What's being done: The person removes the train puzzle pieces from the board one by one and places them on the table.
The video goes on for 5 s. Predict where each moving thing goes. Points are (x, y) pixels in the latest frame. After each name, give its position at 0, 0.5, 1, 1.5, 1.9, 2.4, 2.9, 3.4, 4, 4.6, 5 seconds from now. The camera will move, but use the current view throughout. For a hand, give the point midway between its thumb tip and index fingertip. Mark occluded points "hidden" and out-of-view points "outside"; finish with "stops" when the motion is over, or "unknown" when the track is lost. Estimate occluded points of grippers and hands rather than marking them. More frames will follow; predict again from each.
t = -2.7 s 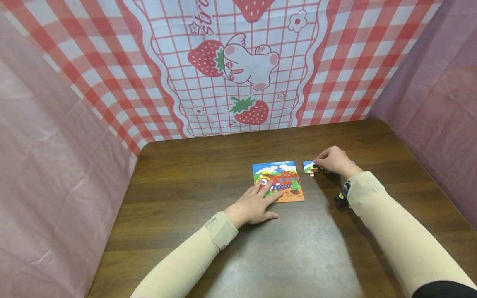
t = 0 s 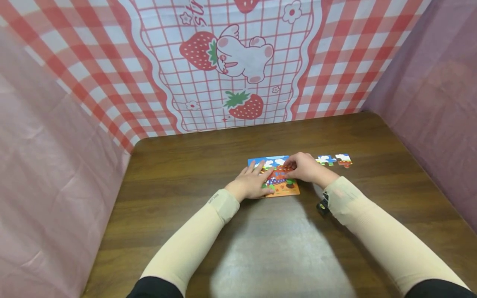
red train carriage puzzle piece with green cactus: (285, 176) (285, 176) (285, 176) (284, 176) (283, 176) (283, 175) (283, 175) (285, 174) (302, 172) (323, 170) (335, 171)
right hand: (287, 171) (287, 173) (287, 173) (286, 173) (287, 172) (290, 170) (292, 170) (293, 167) (310, 163) (330, 162) (342, 164)

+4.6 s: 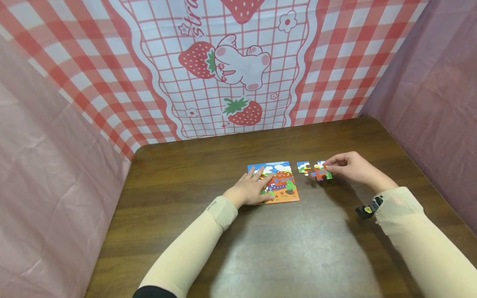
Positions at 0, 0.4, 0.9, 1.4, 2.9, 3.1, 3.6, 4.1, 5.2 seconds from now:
red train carriage puzzle piece with green cactus: (322, 175) (334, 175) (347, 179) (349, 181) stops
right hand: (328, 167) (341, 169) (352, 172) (355, 174) (358, 177) (358, 176) (358, 175) (347, 170) (283, 177)

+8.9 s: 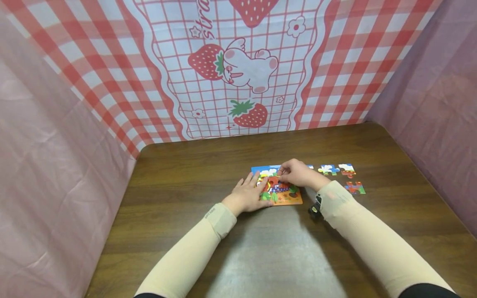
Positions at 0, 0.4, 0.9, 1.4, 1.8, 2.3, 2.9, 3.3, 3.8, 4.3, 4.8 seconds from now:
red train body puzzle piece with green tab: (274, 182) (273, 183) (273, 183) (274, 183) (273, 182) (276, 175) (297, 170) (305, 172) (316, 175) (332, 183) (335, 186)
right hand: (283, 177) (282, 178) (282, 177) (283, 178) (282, 178) (285, 171) (305, 166) (313, 167) (323, 171) (337, 178) (341, 181)

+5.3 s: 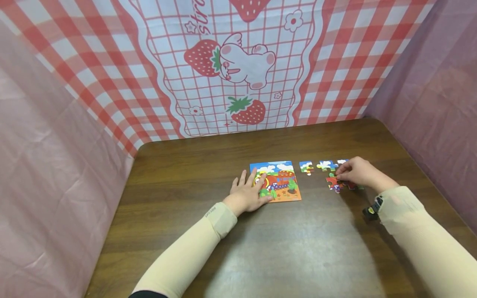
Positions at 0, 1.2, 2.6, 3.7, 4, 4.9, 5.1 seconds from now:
train face puzzle piece: (261, 181) (261, 181) (261, 181) (259, 181) (260, 181) (268, 175) (277, 173)
left hand: (274, 183) (287, 203) unknown
right hand: (339, 177) (322, 173) (267, 179) (268, 176) (268, 176) (278, 169) (287, 168)

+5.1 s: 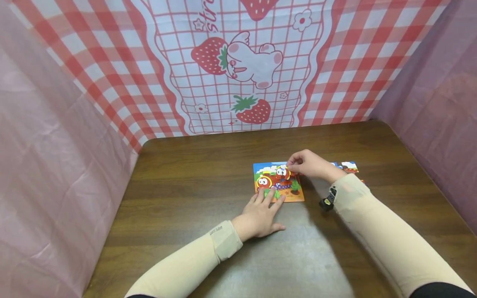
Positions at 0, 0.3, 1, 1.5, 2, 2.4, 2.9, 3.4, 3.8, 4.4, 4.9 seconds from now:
train face puzzle piece: (281, 173) (294, 172) (309, 175) (315, 181) (316, 186) (316, 186) (315, 186) (315, 188) (315, 188) hidden hidden
right hand: (291, 168) (304, 168) (318, 170) (323, 175) (323, 180) (322, 180) (321, 179) (318, 179) (308, 184) (295, 189) (294, 190)

